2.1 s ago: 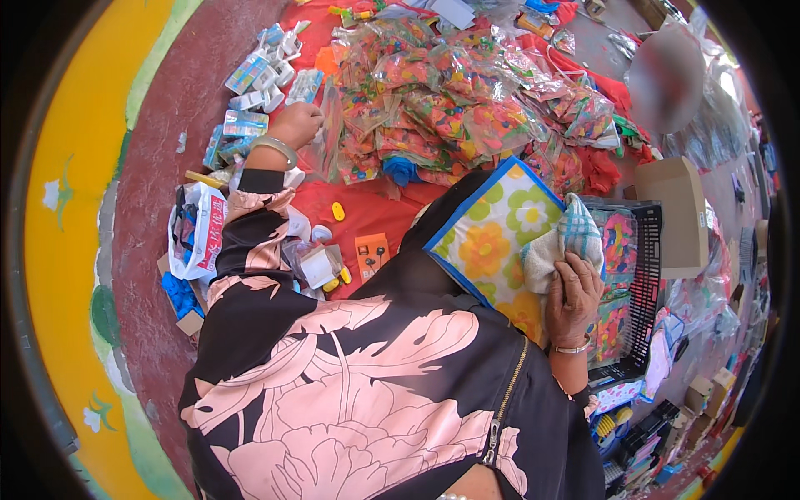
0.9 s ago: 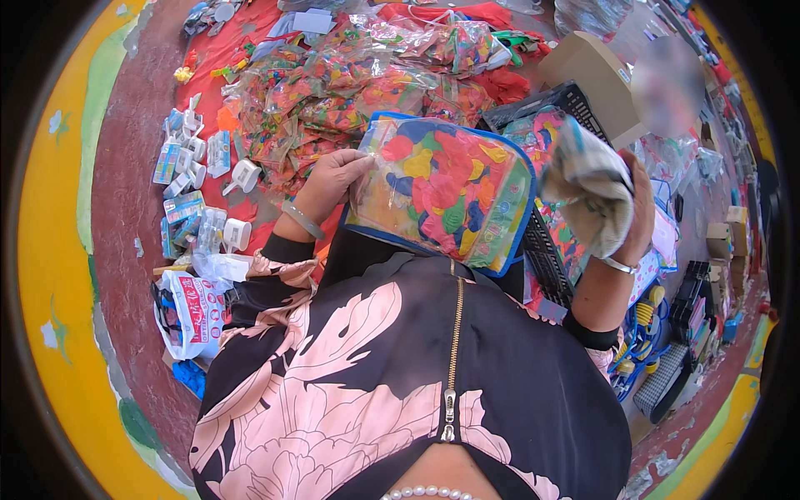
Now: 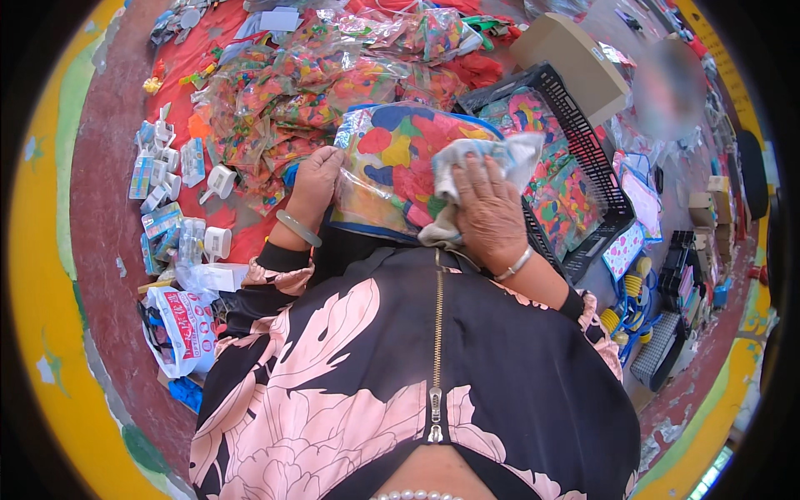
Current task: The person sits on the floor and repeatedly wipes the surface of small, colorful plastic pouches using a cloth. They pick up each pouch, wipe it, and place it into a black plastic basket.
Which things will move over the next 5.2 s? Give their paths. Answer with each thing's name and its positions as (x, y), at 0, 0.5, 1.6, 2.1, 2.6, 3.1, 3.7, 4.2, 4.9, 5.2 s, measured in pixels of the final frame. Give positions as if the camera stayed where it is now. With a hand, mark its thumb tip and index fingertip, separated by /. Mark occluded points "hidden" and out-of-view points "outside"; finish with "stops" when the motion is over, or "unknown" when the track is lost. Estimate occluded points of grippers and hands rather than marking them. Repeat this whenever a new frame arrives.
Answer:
white cloth with blue stripes: (475, 172) (555, 211) (531, 207) (607, 216) (522, 183) (433, 124) (449, 133) (573, 202) (582, 154) (630, 127)
clear pouch of colorful balloons: (410, 169) (420, 174) (428, 172) (465, 124) (426, 170) (397, 167) (412, 169) (423, 170) (489, 165) (542, 106)
left hand: (339, 150)/(347, 160) (353, 109)/(356, 116) (386, 104)/(388, 101) (361, 72)/(354, 69) (339, 189)/(348, 188) (357, 202)/(360, 193) (351, 197)/(359, 196) (344, 194)/(354, 193) (487, 128)/(503, 123) (532, 14)/(552, 15)
right hand: (466, 206)/(461, 171) (539, 155)/(535, 156) (504, 161)/(504, 158) (571, 142)/(584, 133) (505, 235)/(504, 234) (417, 158)/(409, 136) (444, 183)/(432, 147) (585, 175)/(573, 161) (554, 89)/(528, 77) (628, 63)/(620, 61)

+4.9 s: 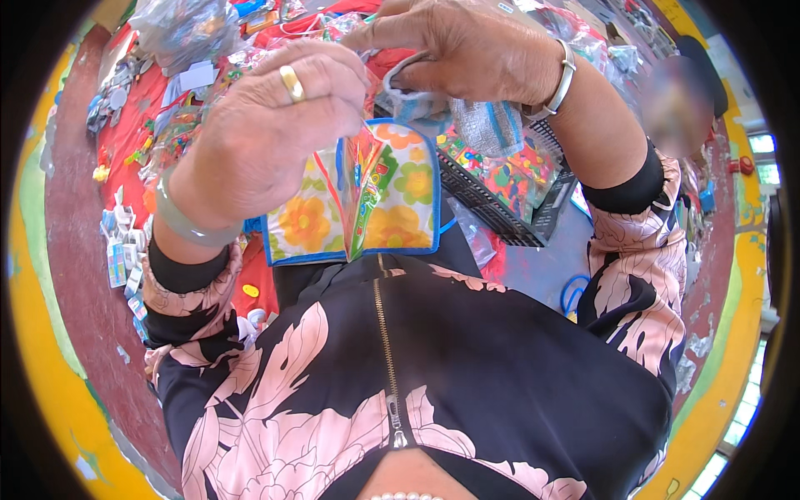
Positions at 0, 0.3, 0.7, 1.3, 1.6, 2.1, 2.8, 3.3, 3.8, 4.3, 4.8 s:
white cloth with blue stripes: (465, 115) (517, 64) (571, 115) (523, 124) (524, 183) (408, 64) (360, 135) (359, 131) (362, 129) (353, 134) (376, 143)
clear pouch of colorful balloons: (360, 169) (398, 87) (531, 97) (496, 108) (504, 163) hidden hidden hidden hidden hidden hidden
clear pouch of colorful balloons: hidden hidden hidden hidden hidden hidden (197, 210) (197, 210) (207, 200) (178, 223) (132, 237)
left hand: (338, 137)/(349, 126) (340, 6)/outside (303, 159)/(310, 150) (304, 182)/(307, 165) (305, 182)/(308, 165) (316, 180)/(316, 164) (231, 234)/(234, 232) (251, 212)/(247, 214) (241, 214)/(246, 219) (205, 239)/(207, 240) (130, 226)/(131, 222)
right hand: (409, 63)/(381, 63) outside/(482, 2) (561, 79)/(562, 81) (540, 105)/(541, 110) (532, 150)/(534, 156) (439, 90)/(422, 72) (384, 170)/(371, 156) (378, 173)/(372, 156) (386, 171)/(375, 156) (381, 169)/(364, 154) (403, 146)/(389, 141)

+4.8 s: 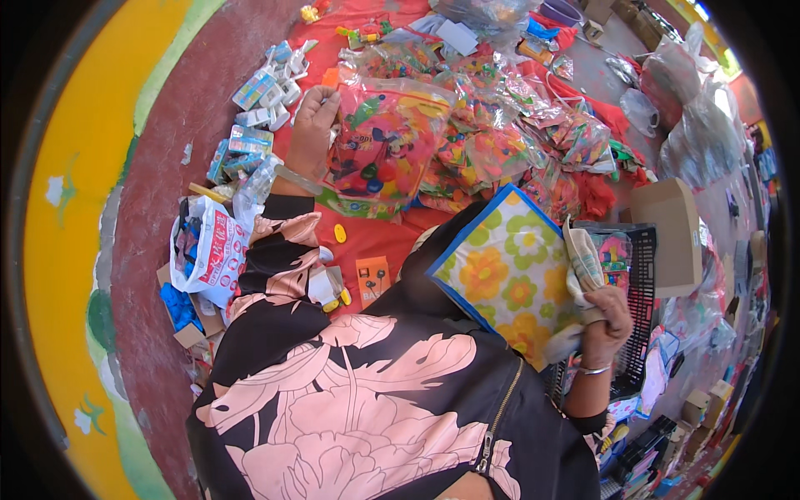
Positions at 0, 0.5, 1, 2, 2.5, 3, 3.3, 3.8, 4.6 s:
white cloth with blue stripes: (579, 285) (607, 317) (623, 331) (604, 386) (510, 247) (548, 256) (560, 287) (617, 327) (662, 342)
clear pouch of colorful balloons: (381, 144) (561, 230) (595, 269) (604, 372) (629, 368) (620, 361) (613, 363) (614, 367) (607, 243)
left hand: (334, 98)/(339, 96) (521, 74)/(530, 75) (577, 171)/(573, 176) (484, 215)/(492, 216) (481, 211)/(492, 210) (479, 215)/(485, 214) (476, 214)/(483, 213) (478, 215)/(486, 215) (517, 199)/(533, 194)
right hand: (589, 305)/(588, 295) (634, 289)/(618, 248) (654, 293)/(648, 282) (624, 367)/(615, 358) (479, 292)/(490, 253) (538, 270)/(555, 239) (570, 284)/(590, 264) (642, 287)/(640, 275) (681, 307)/(680, 293)

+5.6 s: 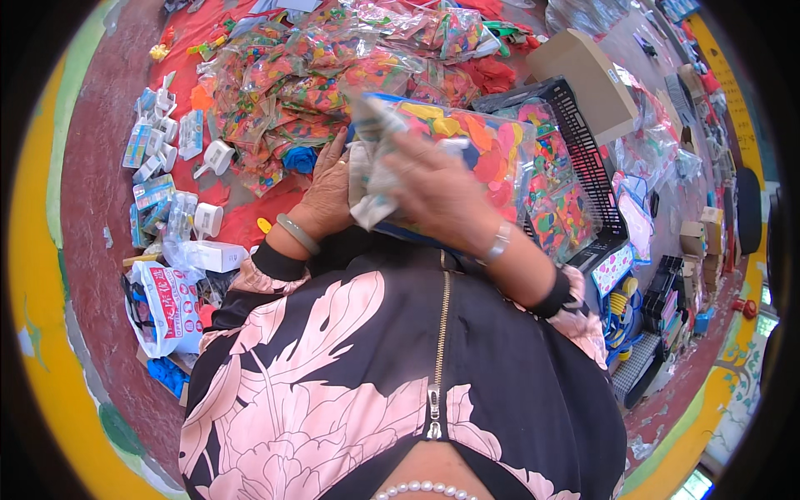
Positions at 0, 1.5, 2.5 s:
white cloth with blue stripes: (381, 162) (482, 211) (590, 257)
clear pouch of colorful balloons: (462, 156) (443, 168) (540, 158)
left hand: (382, 200)/(377, 146) (381, 213)/(371, 143) (374, 217)/(363, 145)
right hand: (403, 189)/(394, 152) (511, 238)/(498, 236) (614, 187)/(604, 191)

